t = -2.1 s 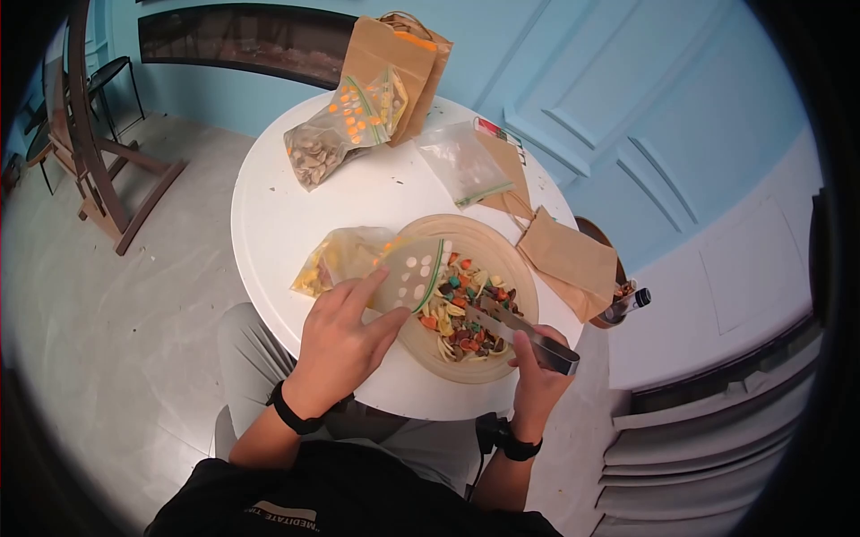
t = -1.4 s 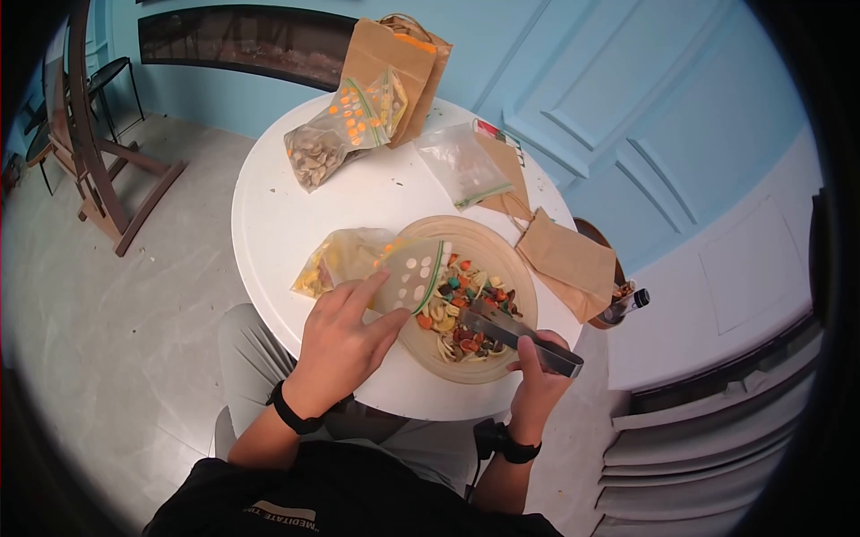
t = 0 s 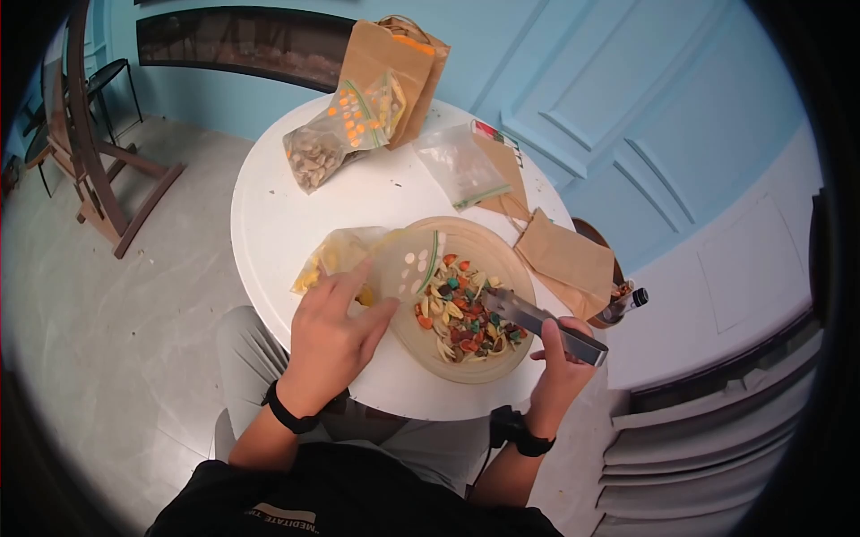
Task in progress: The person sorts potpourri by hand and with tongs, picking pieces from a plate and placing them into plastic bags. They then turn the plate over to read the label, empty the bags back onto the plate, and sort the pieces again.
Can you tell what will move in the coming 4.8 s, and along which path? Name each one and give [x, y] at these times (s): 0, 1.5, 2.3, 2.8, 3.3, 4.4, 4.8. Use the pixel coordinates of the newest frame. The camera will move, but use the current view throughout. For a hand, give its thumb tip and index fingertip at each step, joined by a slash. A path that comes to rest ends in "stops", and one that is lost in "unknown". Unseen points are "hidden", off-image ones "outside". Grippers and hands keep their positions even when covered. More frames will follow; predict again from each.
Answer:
metal tongs: [544, 326] [549, 341] [550, 349] [547, 347] [502, 310] [495, 324] [495, 324]
orange-dotted zip bag of yellow pieces: [370, 264] [374, 268] [374, 266] [375, 267] [376, 267] [388, 269] [387, 270]
left hand: [379, 318]/[390, 306] [394, 330]/[407, 317] [392, 330]/[403, 317] [393, 332]/[404, 319] [398, 335]/[413, 321] [397, 328]/[407, 316] [393, 329]/[403, 317]
right hand: [548, 322]/[562, 319] [545, 334]/[557, 335] [553, 341]/[564, 344] [545, 338]/[554, 339] [507, 311]/[521, 301] [546, 348]/[562, 342] [540, 358]/[546, 354]

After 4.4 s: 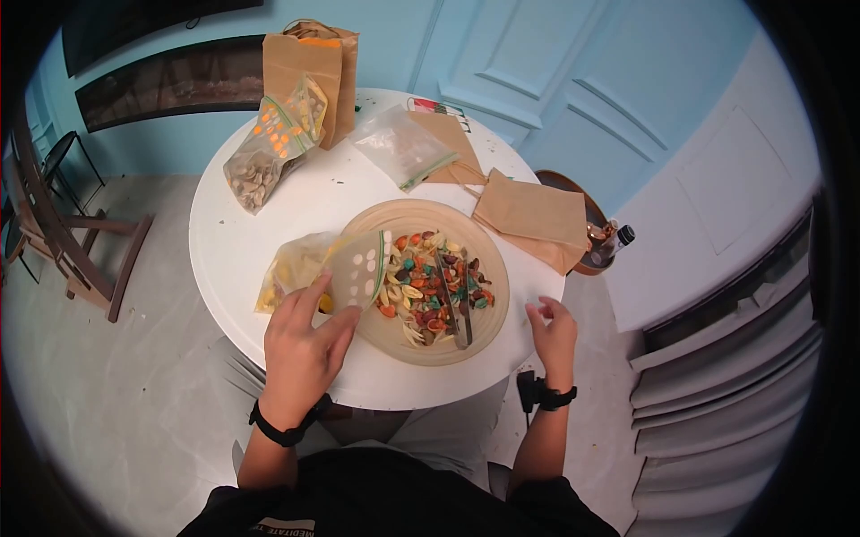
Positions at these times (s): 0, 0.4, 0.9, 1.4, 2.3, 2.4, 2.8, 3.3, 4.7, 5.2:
metal tongs: [454, 299] [454, 299] [454, 299] [462, 287] [502, 301] [496, 302] [464, 303] [499, 312] [479, 259] [489, 261]
left hand: [346, 325]/[351, 311] [342, 327]/[347, 313] [345, 330]/[348, 316] [343, 332]/[346, 319] [343, 340]/[346, 328] [342, 341]/[345, 326] [340, 337]/[343, 324] [344, 337]/[345, 324] [338, 325]/[341, 311] [337, 327]/[338, 312]
right hand: [526, 310]/[543, 299] [524, 321]/[530, 316] [472, 302]/[478, 293] [473, 315]/[492, 290] [494, 297]/[509, 282] [488, 303]/[502, 291] [450, 311]/[461, 292] [495, 313]/[508, 287] [463, 265]/[472, 246] [473, 265]/[481, 244]

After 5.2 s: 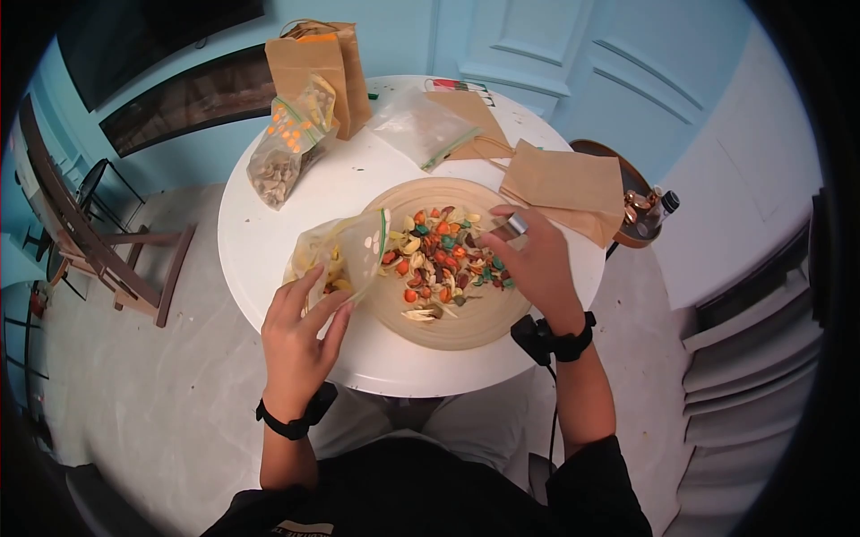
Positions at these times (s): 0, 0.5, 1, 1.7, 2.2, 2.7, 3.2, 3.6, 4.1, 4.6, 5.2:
metal tongs: [503, 231] [466, 246] [523, 252] [516, 275] [520, 284] [530, 281] [537, 269] stops
orange-dotted zip bag of yellow pieces: [339, 255] [341, 258] [297, 226] [256, 222] [190, 182] [241, 164] [250, 158] [237, 151] stops
clear zip bag with green and yellow seal: [425, 128] [425, 128] [425, 128] [425, 128] [425, 128] [425, 128] [425, 128] [425, 128] [408, 127] [329, 147] [273, 182]
left hand: [343, 309]/[342, 293] [345, 311]/[341, 294] [266, 245]/[261, 234] [251, 235]/[216, 203] [170, 183]/[177, 176] [264, 169]/[244, 156] [271, 179]/[243, 155] [424, 157]/[413, 144] [414, 138]/[403, 141] [269, 162]/[276, 169] [210, 230]/[215, 217]
right hand: [488, 237]/[495, 213] [451, 261]/[449, 238] [514, 257]/[522, 238] [505, 286]/[515, 264] [508, 295]/[518, 273] [523, 295]/[536, 273] [554, 277]/[558, 262] [555, 285]/[558, 270] [555, 286]/[557, 270] [557, 284]/[558, 270] [562, 280]/[561, 265]

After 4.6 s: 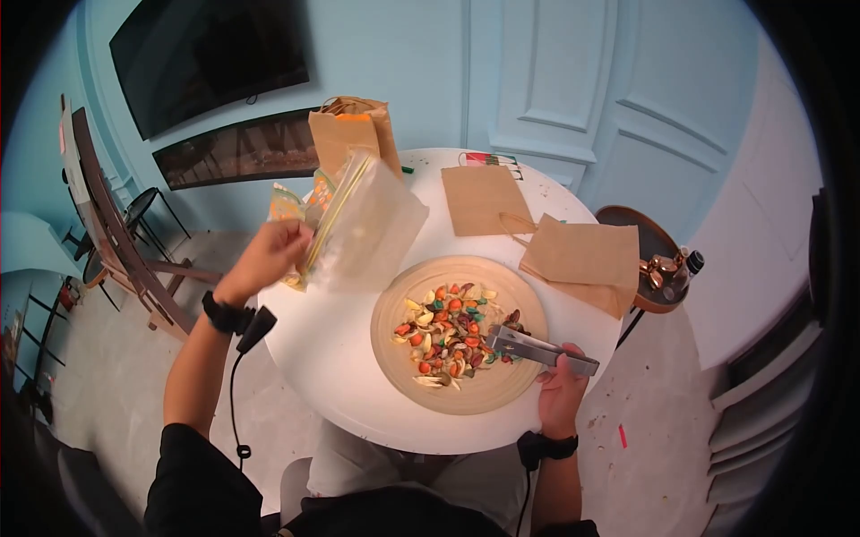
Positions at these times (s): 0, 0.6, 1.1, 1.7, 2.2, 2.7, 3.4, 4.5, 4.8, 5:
clear zip bag with green and yellow seal: [360, 226] [309, 255] [308, 263] [303, 291] [294, 271] [289, 272] [287, 273] [309, 291] [315, 302] [321, 306]
left hand: [306, 236]/[312, 243] [252, 288]/[257, 279] [274, 317]/[274, 298] [295, 335]/[275, 287] [286, 307]/[265, 263] [271, 293]/[253, 265] [228, 268]/[238, 258] [223, 273]/[241, 272] [225, 276]/[244, 274] [225, 280]/[250, 274]

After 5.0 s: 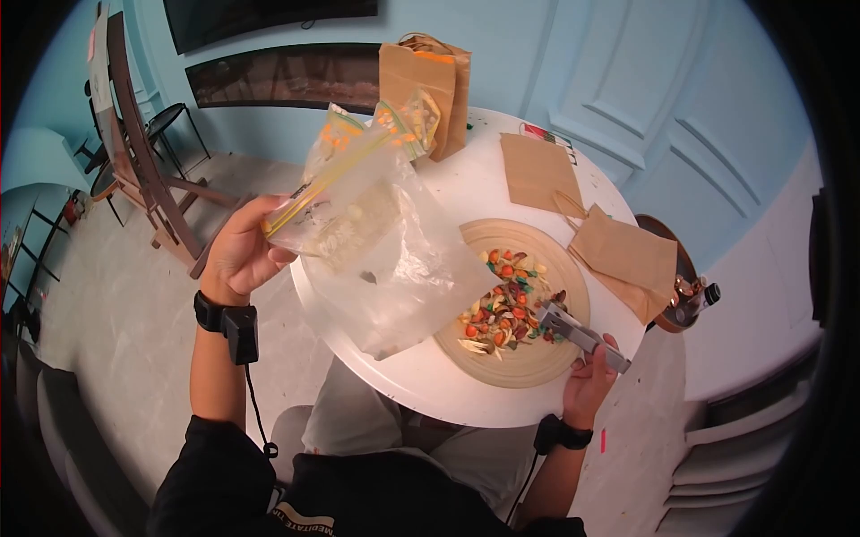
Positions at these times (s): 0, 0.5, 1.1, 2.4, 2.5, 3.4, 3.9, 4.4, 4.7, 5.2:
metal tongs: [585, 338] [581, 336] [569, 340] [535, 331] [534, 331] [567, 340] [558, 340] [575, 329] [562, 327] [533, 290]
clear zip bag with green and yellow seal: [380, 246] [377, 252] [348, 234] [335, 223] [337, 224] [378, 253] [384, 253] [383, 237] [386, 227] [391, 203]
left hand: [277, 197]/[309, 195] [268, 202]/[309, 195] [260, 196]/[302, 183] [246, 195]/[290, 165] [248, 199]/[293, 167] [387, 298]/[383, 260] [391, 302]/[387, 264] [394, 278]/[388, 241] [402, 258]/[399, 230] [424, 213]/[423, 188]
right hand: [604, 349]/[607, 333] [605, 347]/[607, 331] [572, 351]/[591, 331] [541, 359]/[533, 340] [541, 360]/[533, 341] [559, 352]/[580, 338] [571, 346]/[581, 338] [574, 345]/[589, 331] [562, 355]/[579, 335] [578, 350]/[593, 326]

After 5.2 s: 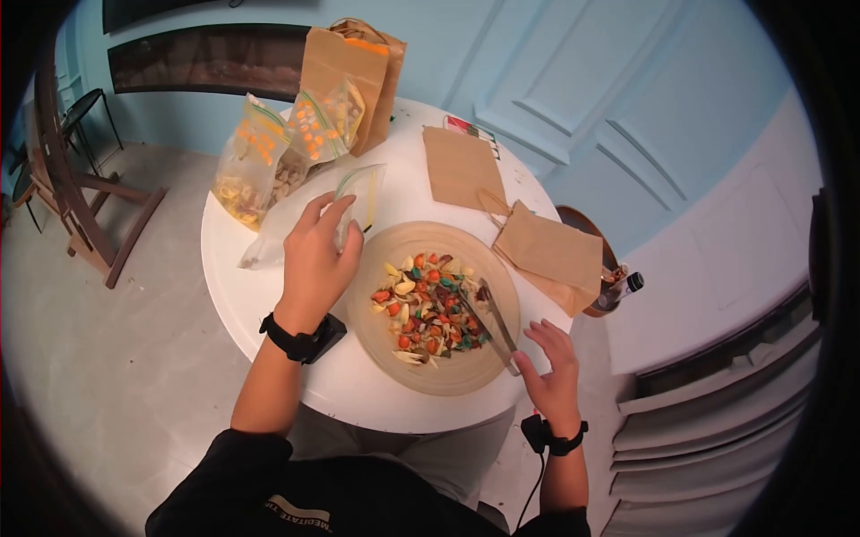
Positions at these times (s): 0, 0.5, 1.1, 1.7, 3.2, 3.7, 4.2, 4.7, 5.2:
clear zip bag with green and yellow seal: [316, 215] [338, 218] [353, 224] [358, 231] [343, 229] [333, 227] [324, 224] [321, 223] [328, 225]
pale yellow potpourri petal: hidden hidden [432, 268] [404, 268] [428, 277] [434, 212] [344, 98] hidden hidden
left hand: [352, 225]/[350, 197] [370, 246]/[369, 219] [379, 259]/[382, 234] [390, 273]/[394, 261] [362, 262]/[376, 240] stops
right hand: [516, 355]/[529, 332] [407, 297]/[409, 285] [431, 283]/[428, 279] [410, 280]/[415, 270] [431, 284]/[429, 276] [435, 207]/[427, 216] [343, 92]/[346, 103] [271, 105]/[279, 100] [416, 297]/[422, 285]

